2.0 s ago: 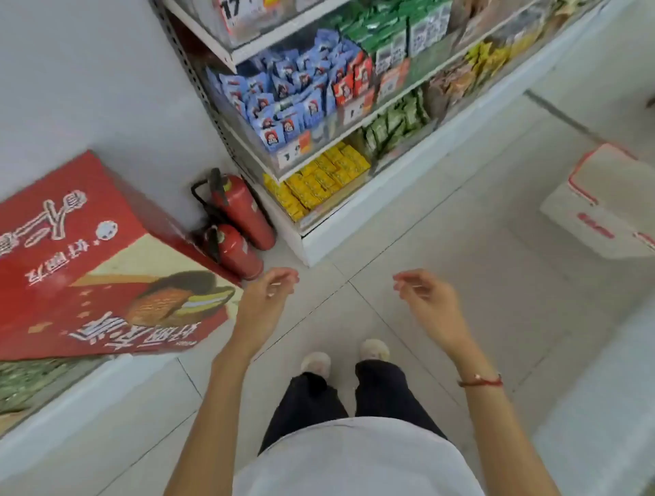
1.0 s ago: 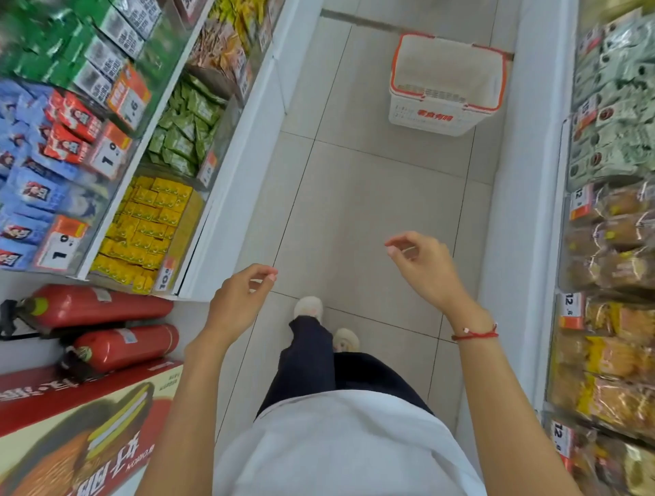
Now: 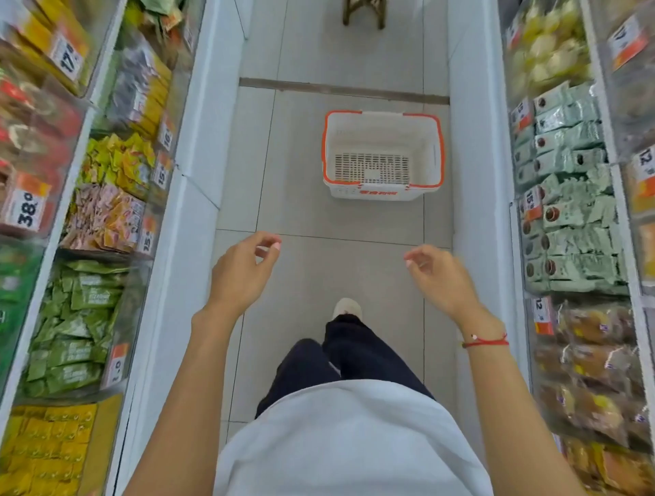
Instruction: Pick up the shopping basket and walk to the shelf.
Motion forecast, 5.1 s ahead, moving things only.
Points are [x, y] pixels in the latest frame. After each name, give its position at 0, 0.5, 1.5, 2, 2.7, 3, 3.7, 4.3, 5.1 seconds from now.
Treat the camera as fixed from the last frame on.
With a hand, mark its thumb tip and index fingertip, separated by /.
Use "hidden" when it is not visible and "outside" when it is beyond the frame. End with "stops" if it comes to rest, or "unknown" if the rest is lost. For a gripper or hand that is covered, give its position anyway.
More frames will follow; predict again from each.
white shopping basket with orange handles: [382, 153] [382, 153] [382, 153] [378, 157] [383, 144] [389, 116] [395, 61] [396, 5] outside
white shopping basket with orange handles: [382, 166] [382, 166] [382, 166] [376, 169] [380, 157] [384, 137] [387, 99] [388, 47] outside
left hand: [276, 241]/[279, 238] [296, 116]/[298, 121] [340, 113]/[338, 114] [331, 146]/[320, 143] [328, 129]/[320, 132] [323, 93]/[314, 98] [305, 27]/[293, 46] outside outside
right hand: [411, 262]/[404, 260] [417, 126]/[411, 125] [435, 126]/[432, 126] [437, 147]/[451, 143] [447, 138]/[449, 144] [467, 115]/[469, 123] [503, 49]/[505, 60] outside/[502, 7] outside

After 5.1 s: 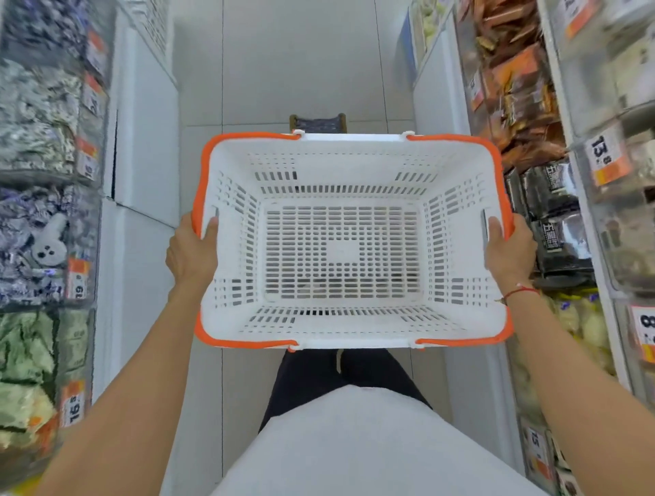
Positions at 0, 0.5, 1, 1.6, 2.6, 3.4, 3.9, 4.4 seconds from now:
white shopping basket with orange handles: [349, 243] [374, 113] [422, 78] [419, 71] [383, 107] [383, 114] stops
white shopping basket with orange handles: [349, 248] [370, 128] [414, 96] [411, 88] [381, 117] [381, 123] stops
left hand: [214, 214]/[208, 225] [270, 46]/[259, 57] outside outside [382, 54]/[378, 54] [385, 58]/[380, 60] [387, 56]/[381, 58] [384, 55]/[377, 54]
right hand: [496, 218]/[500, 222] [503, 145]/[503, 156] [513, 159]/[510, 176] [460, 160]/[452, 171] [409, 161]/[404, 166] [412, 160]/[413, 168] stops

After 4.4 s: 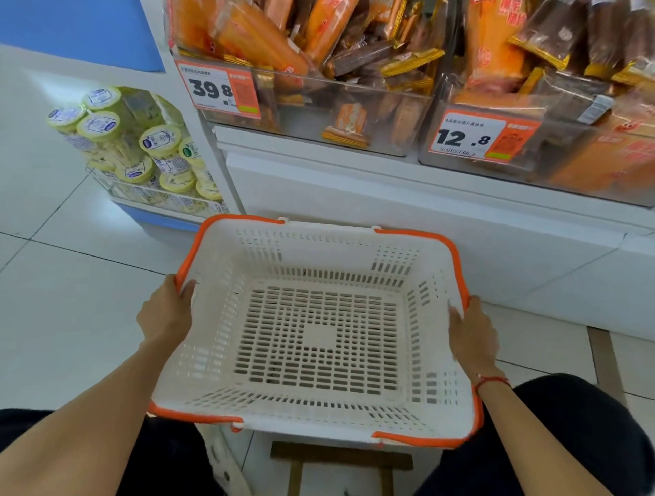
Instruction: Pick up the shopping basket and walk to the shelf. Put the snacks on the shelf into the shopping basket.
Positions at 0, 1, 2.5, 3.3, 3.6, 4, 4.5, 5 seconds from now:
white shopping basket with orange handles: [321, 330] [345, 280] outside [615, 396] [594, 402] [595, 393] stops
left hand: [188, 281]/[174, 293] [114, 215]/[94, 248] outside/[652, 428] [485, 345]/[458, 308] [473, 348]/[441, 336] [606, 356]/[576, 340] unknown
right hand: [452, 307]/[461, 311] [616, 278]/[621, 294] outside outside outside outside unknown

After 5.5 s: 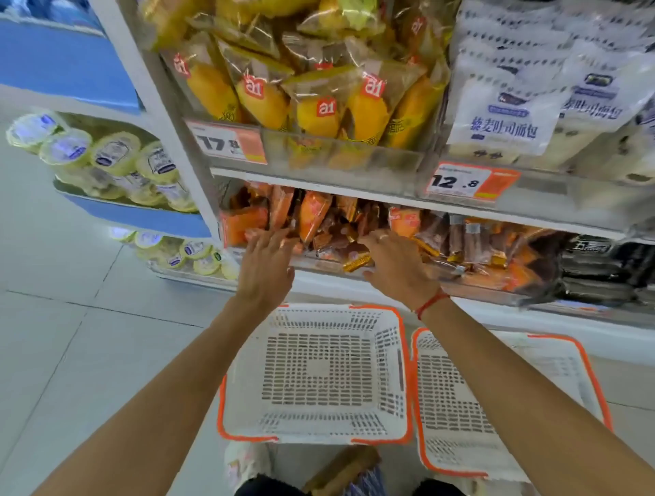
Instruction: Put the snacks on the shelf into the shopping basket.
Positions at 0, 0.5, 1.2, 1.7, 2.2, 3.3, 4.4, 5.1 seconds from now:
orange snack packet: [313, 215] [313, 215] [319, 191] [305, 295] [301, 337] [301, 337] hidden hidden
bunch of brown and gold snack packets: [343, 254] [343, 254] [336, 229] [355, 323] [326, 337] [326, 337] [326, 337] hidden
orange snack packet: hidden hidden hidden [275, 252] [275, 252] [281, 239] [296, 354] [296, 354]
bunch of brown and orange snack packets: hidden hidden hidden [324, 239] [324, 239] [320, 225] [331, 348] [344, 344]
left hand: [290, 266]/[293, 236] [318, 240]/[304, 216] [312, 227]/[313, 207] [309, 340]/[306, 329] [277, 275]/[252, 255] [287, 238]/[266, 210] [300, 326]/[301, 312] [262, 226]/[242, 198]
right hand: [361, 268]/[361, 237] [337, 268]/[335, 230] [345, 264]/[343, 237] [357, 355]/[351, 349] [343, 294]/[339, 286] [327, 234]/[315, 214] [344, 344]/[336, 337] [313, 220]/[318, 194]

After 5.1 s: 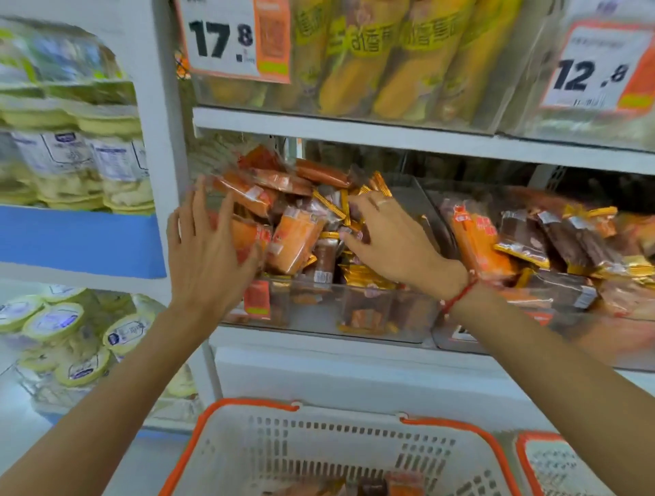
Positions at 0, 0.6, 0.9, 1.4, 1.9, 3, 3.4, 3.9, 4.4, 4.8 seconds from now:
orange snack packet: [246, 237] [241, 242] [236, 244] [200, 250] [258, 382] hidden hidden hidden outside hidden
bunch of orange snack packets: [295, 237] [293, 237] [303, 242] [305, 243] [381, 423] hidden hidden outside stops
orange snack packet: [244, 191] [244, 191] [244, 191] [244, 191] [244, 191] [276, 210] [291, 213] [286, 293] outside outside
bunch of brown and gold snack packets: [376, 203] [376, 203] [376, 203] [376, 203] [376, 203] [354, 196] [342, 205] [414, 265] outside outside
left hand: [259, 238]/[232, 199] [238, 235]/[232, 208] [227, 238]/[246, 205] [217, 250]/[220, 208] [261, 364]/[273, 324] [259, 225]/[269, 182] [279, 215]/[280, 188] [295, 294]/[284, 254] [317, 467]/[323, 431] [283, 286]/[292, 268]
right hand: [341, 228]/[346, 192] [292, 257]/[283, 196] [318, 275]/[311, 216] [316, 244]/[298, 205] [406, 415]/[355, 369] [340, 230]/[357, 186] [340, 227]/[346, 194] [409, 281]/[418, 213] [389, 492]/[381, 437] [376, 358]/[361, 335]

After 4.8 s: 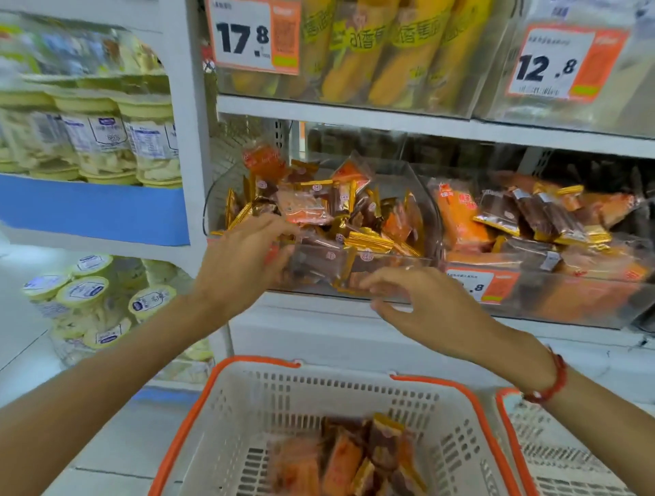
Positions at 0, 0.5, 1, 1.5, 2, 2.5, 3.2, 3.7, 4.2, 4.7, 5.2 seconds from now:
bunch of orange and brown snack packets: [304, 205] [317, 216] [302, 206] [293, 287] [307, 423] stops
orange snack packet: [397, 222] [392, 220] [379, 220] [404, 310] [360, 492] hidden hidden hidden hidden hidden hidden
brown and gold snack packet: hidden hidden hidden hidden [305, 235] [304, 225] [305, 192] [313, 257] [310, 426] [310, 426] hidden
bunch of brown and gold snack packets: [374, 242] [374, 242] [374, 242] [374, 242] [374, 242] [362, 244] [345, 238] [403, 266] [366, 448] stops
left hand: [293, 247]/[300, 232] [327, 235]/[314, 198] [309, 207]/[306, 183] [302, 294]/[279, 266] [323, 337]/[313, 299] [309, 238]/[319, 247] [285, 200]/[292, 184] [285, 263]/[291, 239] [317, 357]/[306, 337] [260, 241]/[254, 217] [262, 243]/[258, 223]
right hand: [369, 302]/[357, 285] [382, 230]/[403, 210] [381, 219]/[369, 207] [401, 311]/[411, 273] [381, 361]/[364, 339] [352, 233]/[339, 223] [344, 248]/[328, 217] [409, 274]/[411, 207] [373, 395]/[354, 355] [329, 229]/[316, 230] [307, 212]/[322, 205]

